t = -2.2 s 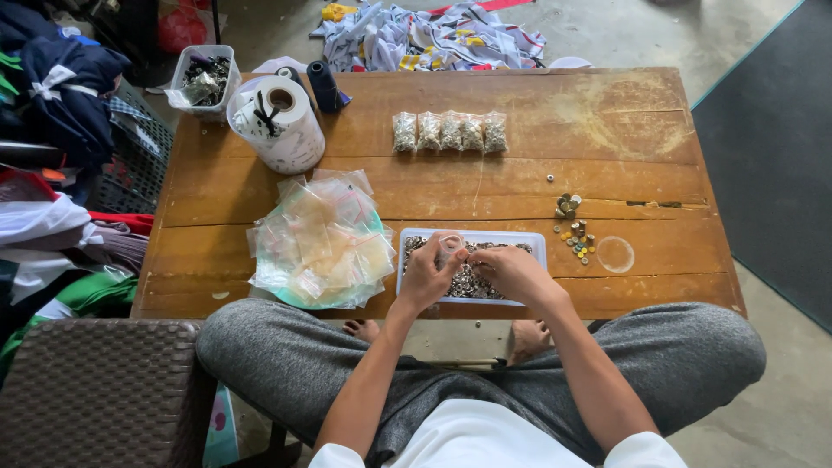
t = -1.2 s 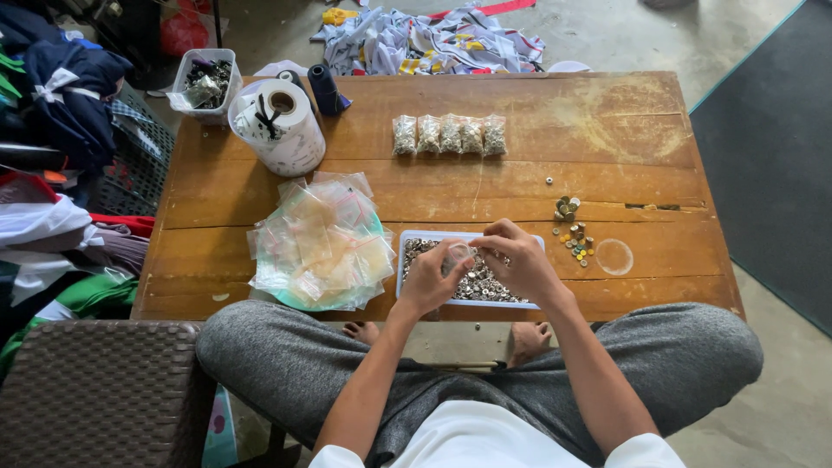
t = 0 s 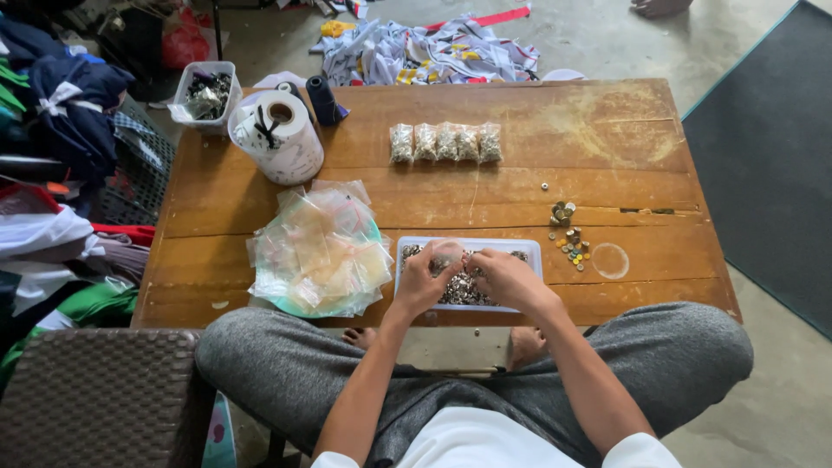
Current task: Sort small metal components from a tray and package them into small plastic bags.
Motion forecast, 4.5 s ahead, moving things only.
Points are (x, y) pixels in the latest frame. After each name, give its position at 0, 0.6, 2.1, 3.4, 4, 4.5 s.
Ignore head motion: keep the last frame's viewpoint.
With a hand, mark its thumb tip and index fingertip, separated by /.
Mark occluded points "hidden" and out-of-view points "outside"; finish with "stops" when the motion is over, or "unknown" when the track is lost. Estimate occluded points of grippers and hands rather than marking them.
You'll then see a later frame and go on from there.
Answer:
right hand: (479, 282)/(467, 269) (482, 274)/(467, 269) (464, 280)/(463, 262) (475, 262)/(469, 258) (464, 263)/(458, 256) (477, 251)/(467, 232)

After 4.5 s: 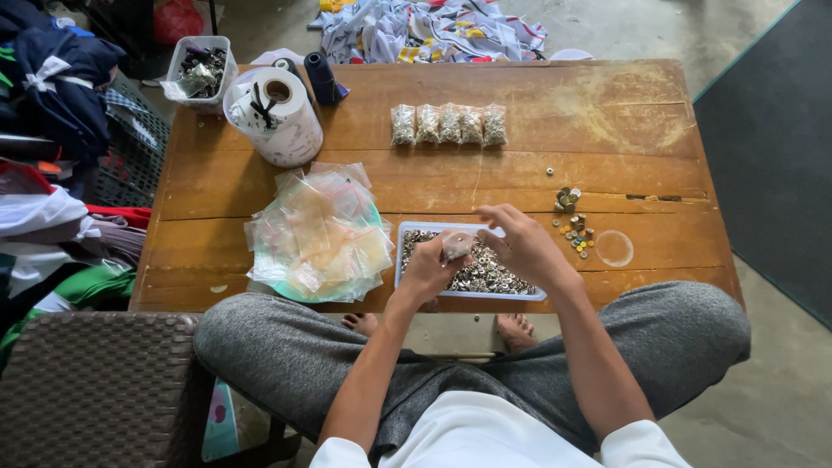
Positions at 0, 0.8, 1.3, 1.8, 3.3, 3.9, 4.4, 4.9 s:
small clear plastic bag of metal parts: (455, 247) (444, 240) (449, 241) (443, 243) (447, 274) (446, 261) (448, 259) (452, 266)
left hand: (475, 261)/(469, 242) (475, 245)/(462, 233) (471, 247)/(459, 241) (471, 241)/(463, 236) (470, 273)/(467, 268) (468, 266)/(463, 256) (471, 265)/(466, 255) (471, 269)/(470, 259)
right hand: (482, 238)/(472, 218) (481, 264)/(468, 255) (480, 257)/(481, 253) (482, 258)/(474, 252) (476, 292)/(473, 282) (478, 271)/(472, 260) (469, 262)/(470, 255) (468, 258)/(469, 258)

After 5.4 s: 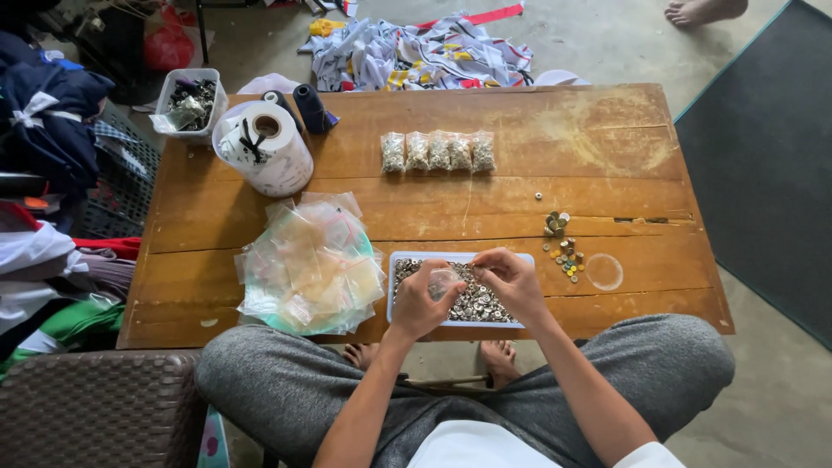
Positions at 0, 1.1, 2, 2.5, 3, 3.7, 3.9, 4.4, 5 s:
left hand: (465, 288)/(454, 274) (468, 288)/(459, 269) (464, 275)/(456, 266) (469, 279)/(451, 277) (479, 289)/(472, 279) (473, 284)/(455, 269) (465, 273)/(456, 267) (475, 289)/(469, 277) (460, 273)/(460, 275)
right hand: (473, 272)/(474, 261) (481, 264)/(478, 257) (477, 282)/(464, 279) (476, 270)/(470, 264) (477, 270)/(470, 267) (476, 291)/(470, 286) (471, 287)/(465, 281) (471, 277)/(463, 273) (473, 296)/(471, 292)

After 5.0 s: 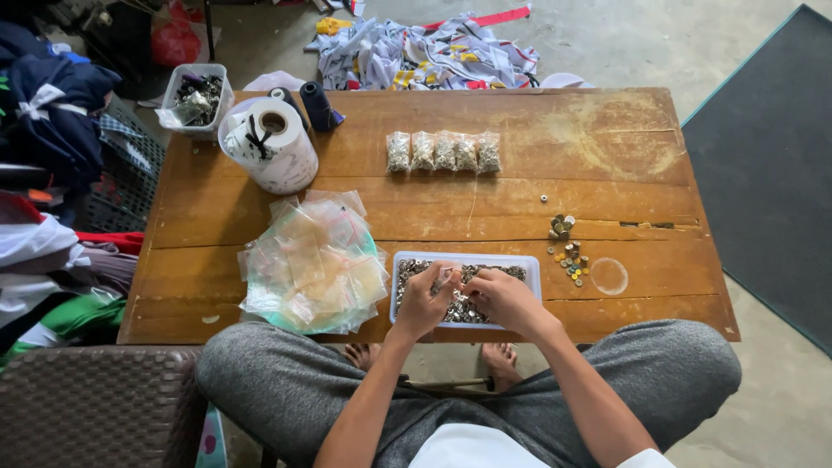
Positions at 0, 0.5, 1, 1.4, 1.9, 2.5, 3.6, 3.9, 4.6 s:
left hand: (461, 277)/(461, 278) (470, 281)/(463, 277) (472, 292)/(466, 274) (471, 280)/(460, 265) (464, 279)/(456, 277) (466, 279)/(458, 276) (475, 288)/(465, 281) stops
right hand: (473, 300)/(471, 295) (476, 278)/(470, 271) (483, 268)/(478, 260) (471, 310)/(465, 288) (468, 292)/(464, 288) (475, 283)/(462, 277) (479, 273)/(469, 267) (484, 276)/(466, 265) (473, 279)/(462, 265)

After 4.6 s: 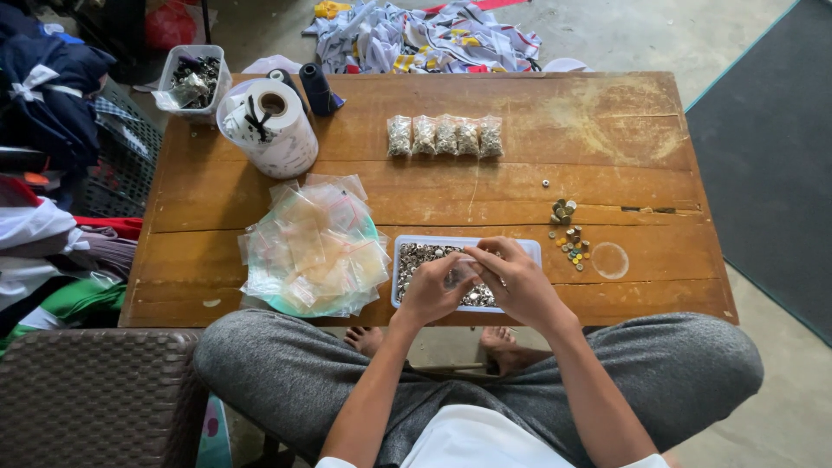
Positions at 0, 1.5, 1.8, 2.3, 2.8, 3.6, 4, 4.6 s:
small clear plastic bag of metal parts: (459, 273) (472, 273) (467, 267) (462, 271) (465, 267) (448, 260) (449, 263) (451, 266)
left hand: (481, 279)/(475, 267) (498, 291)/(483, 276) (480, 280)/(475, 270) (467, 286)/(472, 270) (477, 282)/(475, 275) (469, 265)/(459, 264) (467, 263)/(462, 265) (477, 270)/(463, 252)
right hand: (478, 266)/(466, 252) (491, 264)/(476, 259) (483, 271)/(474, 259) (481, 272)/(471, 263) (486, 269)/(476, 262) (466, 298)/(464, 275) (481, 282)/(471, 276) (479, 269)/(474, 260)

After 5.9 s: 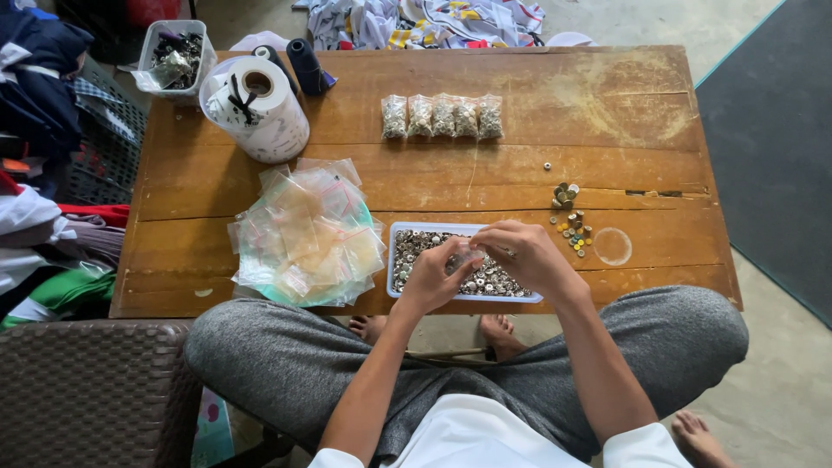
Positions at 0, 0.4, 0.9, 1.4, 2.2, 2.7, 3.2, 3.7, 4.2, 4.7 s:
small clear plastic bag of metal parts: (460, 259) (460, 258) (460, 258) (458, 257) (448, 250) (443, 236) (450, 246) (443, 249) (447, 248) (457, 256)
left hand: (481, 263)/(477, 251) (484, 264)/(476, 256) (484, 263)/(477, 258) (483, 264)/(474, 263) (465, 247)/(467, 249) (467, 253)/(444, 223) (472, 257)/(460, 246) (463, 244)/(463, 250) (467, 244)/(461, 243) (483, 269)/(471, 265)
right hand: (484, 249)/(471, 245) (475, 248)/(464, 243) (478, 250)/(463, 240) (482, 246)/(462, 238) (489, 248)/(478, 235) (476, 271)/(470, 265) (475, 270)/(477, 263) (479, 263)/(471, 258) (486, 254)/(475, 250) (473, 256)/(465, 240)

